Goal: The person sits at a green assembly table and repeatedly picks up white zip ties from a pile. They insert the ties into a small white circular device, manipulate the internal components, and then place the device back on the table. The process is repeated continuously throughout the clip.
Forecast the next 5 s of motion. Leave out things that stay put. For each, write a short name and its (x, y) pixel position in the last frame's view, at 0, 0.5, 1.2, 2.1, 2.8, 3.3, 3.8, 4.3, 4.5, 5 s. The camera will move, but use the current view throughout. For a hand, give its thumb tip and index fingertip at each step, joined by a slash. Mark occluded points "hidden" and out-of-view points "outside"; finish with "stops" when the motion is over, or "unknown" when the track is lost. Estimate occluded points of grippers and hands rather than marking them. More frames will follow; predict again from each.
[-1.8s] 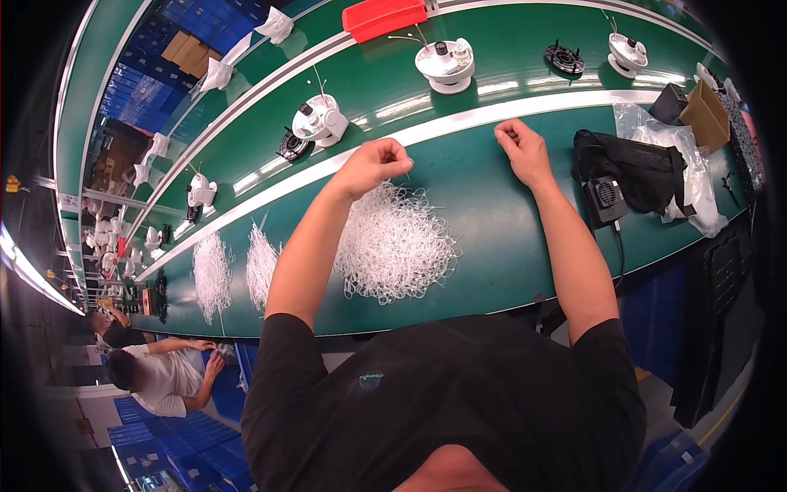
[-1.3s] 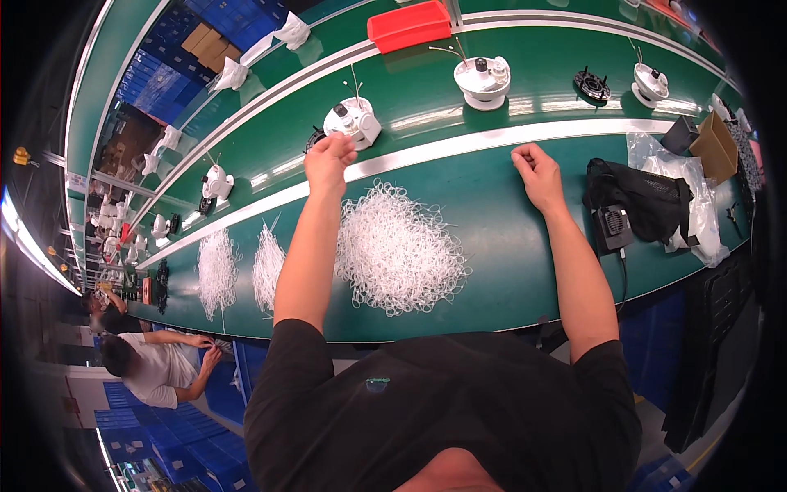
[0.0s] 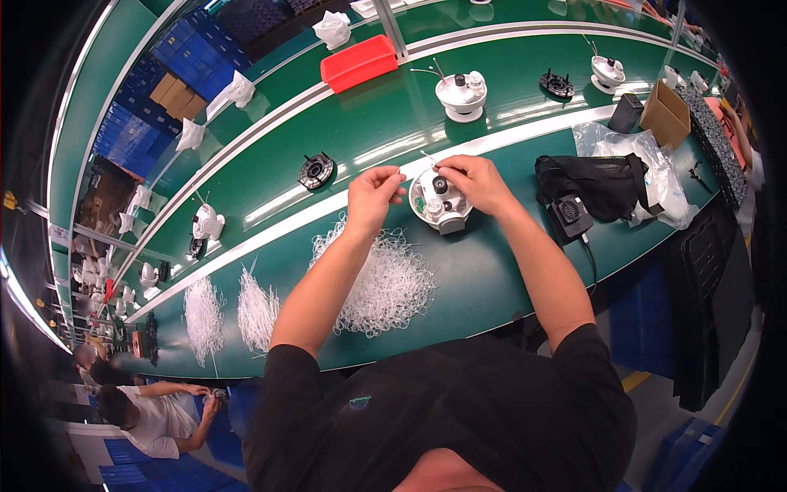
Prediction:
white circular device: (440, 200) (442, 197) (445, 196) (441, 194) (441, 189) (389, 146) (344, 140) (365, 127) stops
looped white zip tie: (405, 180) (417, 159) (435, 165) hidden hidden hidden hidden hidden hidden hidden
left hand: (401, 176)/(401, 173) (418, 165)/(413, 156) (435, 174)/(432, 167) (424, 182)/(428, 179) (418, 179)/(411, 174) (367, 167)/(373, 165) (332, 149)/(338, 154) (398, 235)/(398, 224) (400, 231)/(399, 223) (358, 189)/(357, 190)
right hand: (442, 172)/(438, 168) (444, 173)/(438, 167) (445, 169)/(440, 164) (448, 171)/(449, 171) (454, 169)/(456, 164) (462, 169)/(463, 170) stops

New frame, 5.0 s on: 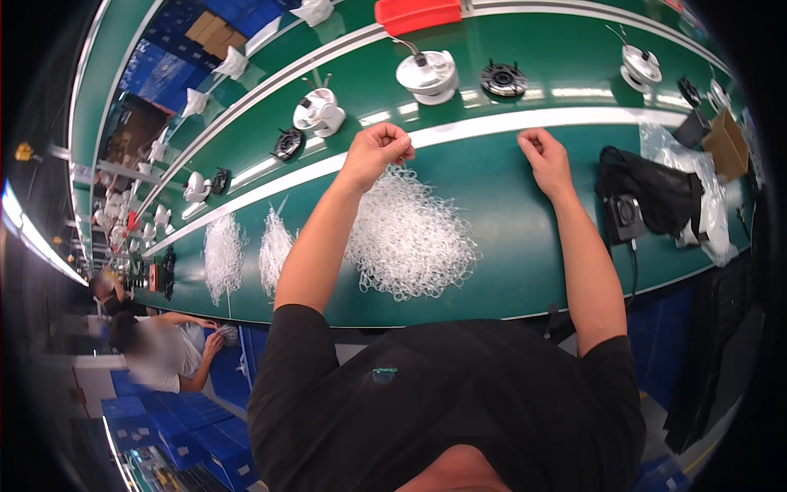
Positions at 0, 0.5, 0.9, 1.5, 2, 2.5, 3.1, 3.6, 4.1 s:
white circular device: (318, 113) (328, 108) (372, 102) (495, 178) stops
looped white zip tie: (407, 153) hidden hidden hidden (465, 120) (477, 126) (487, 136) hidden hidden
left hand: (405, 139)/(403, 140) (313, 115)/(322, 122) (360, 121)/(369, 119) (468, 176)/(470, 184) (457, 122)/(457, 118) (471, 127)/(468, 118) (486, 143)/(481, 141) (479, 154)/(487, 149) (476, 149)/(477, 146)
right hand: (520, 138)/(520, 139) (520, 138)/(520, 140) (506, 139)/(505, 130) (506, 139)/(505, 136) (492, 136)/(489, 135) (490, 141)/(489, 143) (494, 140)/(490, 136) (520, 124)/(508, 129) (502, 157)/(506, 150)

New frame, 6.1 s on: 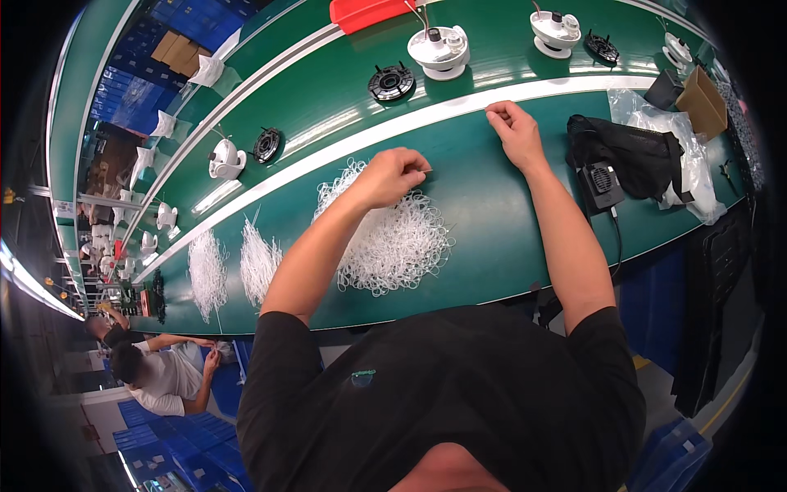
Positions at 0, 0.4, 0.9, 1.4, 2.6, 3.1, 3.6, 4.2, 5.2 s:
white circular device: (226, 159) (226, 159) (226, 159) (226, 159) (272, 123) (424, 134) (447, 158) stops
looped white zip tie: (425, 175) (418, 159) (411, 166) (385, 181) hidden hidden hidden (421, 109) hidden
left hand: (422, 181)/(421, 170) (410, 161)/(409, 157) (406, 171)/(410, 172) (374, 186)/(379, 179) (259, 145)/(266, 144) (394, 148)/(404, 147) (411, 149)/(411, 147) (416, 114)/(415, 104) (431, 129)/(432, 126)
right hand: (489, 113)/(488, 112) (460, 132)/(460, 125) (417, 162)/(414, 155) (398, 152)/(402, 152) (437, 136)/(438, 129) (452, 119)/(452, 108) (461, 116)/(458, 111) (446, 121)/(441, 121) (451, 109)/(447, 110)

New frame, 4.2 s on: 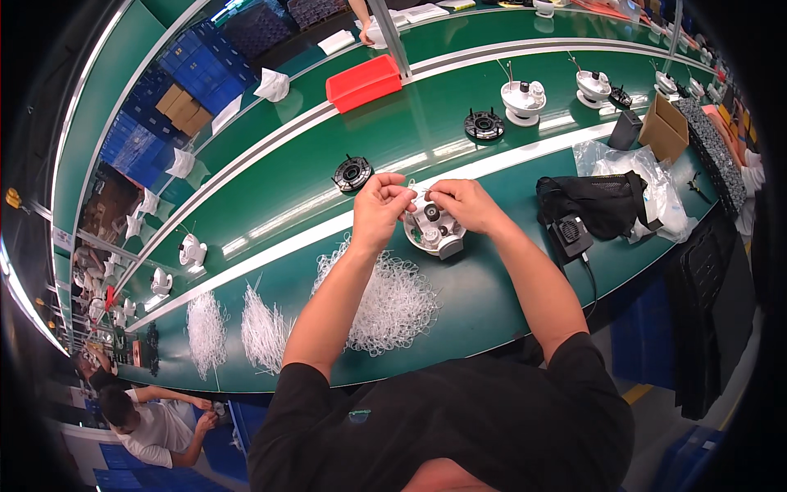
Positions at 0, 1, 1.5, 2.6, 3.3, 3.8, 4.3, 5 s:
white circular device: (434, 225) (430, 228) (425, 233) (305, 195) (302, 215) stops
white zip tie: hidden hidden hidden hidden hidden hidden (328, 286) (348, 284)
left hand: (410, 191)/(408, 183) (422, 205)/(422, 202) (417, 211)/(420, 207) (325, 179)/(328, 184) (275, 296)/(271, 299) (274, 287)/(272, 291) (305, 278)/(308, 275) (343, 287)/(343, 282)
right hand: (435, 196)/(430, 197) (438, 186)/(435, 187) (440, 210)/(443, 203) (460, 193)/(461, 191) (461, 198)/(462, 195) (460, 202)/(461, 198) (352, 286)/(347, 271) (352, 282)/(349, 274)

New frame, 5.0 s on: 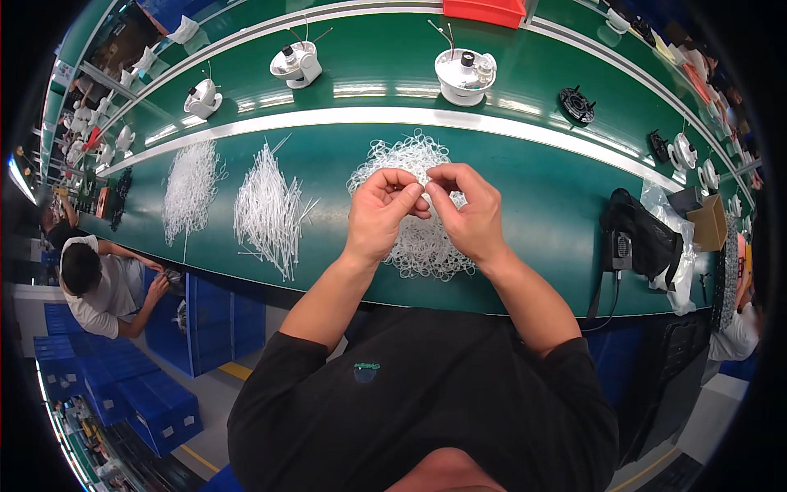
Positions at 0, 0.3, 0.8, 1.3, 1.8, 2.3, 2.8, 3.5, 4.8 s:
white zip tie: hidden hidden hidden hidden hidden (336, 168) (413, 182) (412, 181) hidden
left hand: (414, 187)/(414, 181) (408, 180)/(409, 177) (410, 187)/(410, 180) (410, 199)/(409, 194) (298, 176)/(292, 175) (308, 144)/(310, 144) (401, 182)/(401, 176) (404, 183)/(404, 177) (294, 167)/(291, 166)
right hand: (432, 186)/(435, 176) (432, 189)/(431, 184) (430, 189)/(430, 184) (425, 196)/(428, 190) (437, 194)/(439, 184) (406, 192)/(410, 171) (425, 176)/(429, 171) (421, 185)/(422, 180) (432, 194)/(438, 186)

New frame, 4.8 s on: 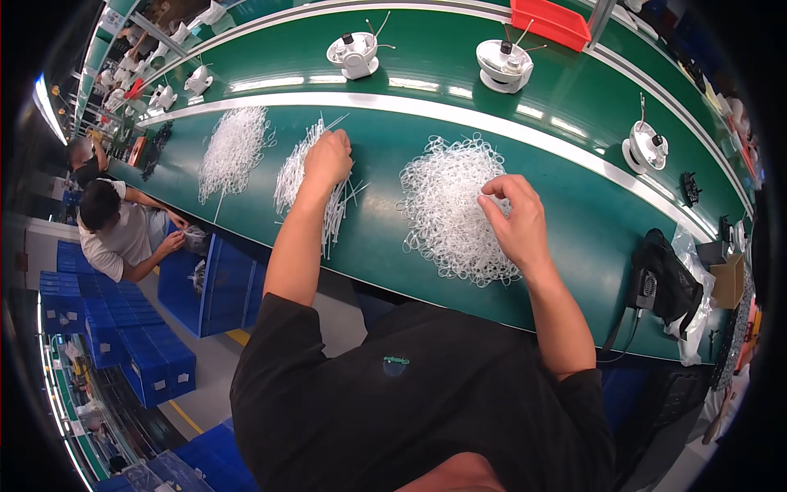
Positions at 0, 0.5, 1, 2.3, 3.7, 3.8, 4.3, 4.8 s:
white circular device: (504, 65) (504, 65) (504, 65) (504, 65) (504, 65) (504, 65) (504, 65) (642, 125)
white zip tie: hidden (460, 175) (482, 182) (480, 187) (485, 196) (487, 200) (509, 195) (492, 208)
left hand: (345, 149)/(342, 147) (449, 161)/(450, 156) (471, 179)/(472, 172) (471, 189)/(471, 183) (478, 197)/(478, 192) (480, 201)/(481, 196) (500, 200)/(506, 194) (489, 202)/(488, 194)
right hand: (484, 200)/(491, 193) (469, 192)/(476, 180) (490, 191)/(494, 185) (487, 194)/(491, 185) (493, 203)/(498, 200) (493, 205)/(500, 201) (514, 197)/(529, 180) (616, 127)/(616, 122)

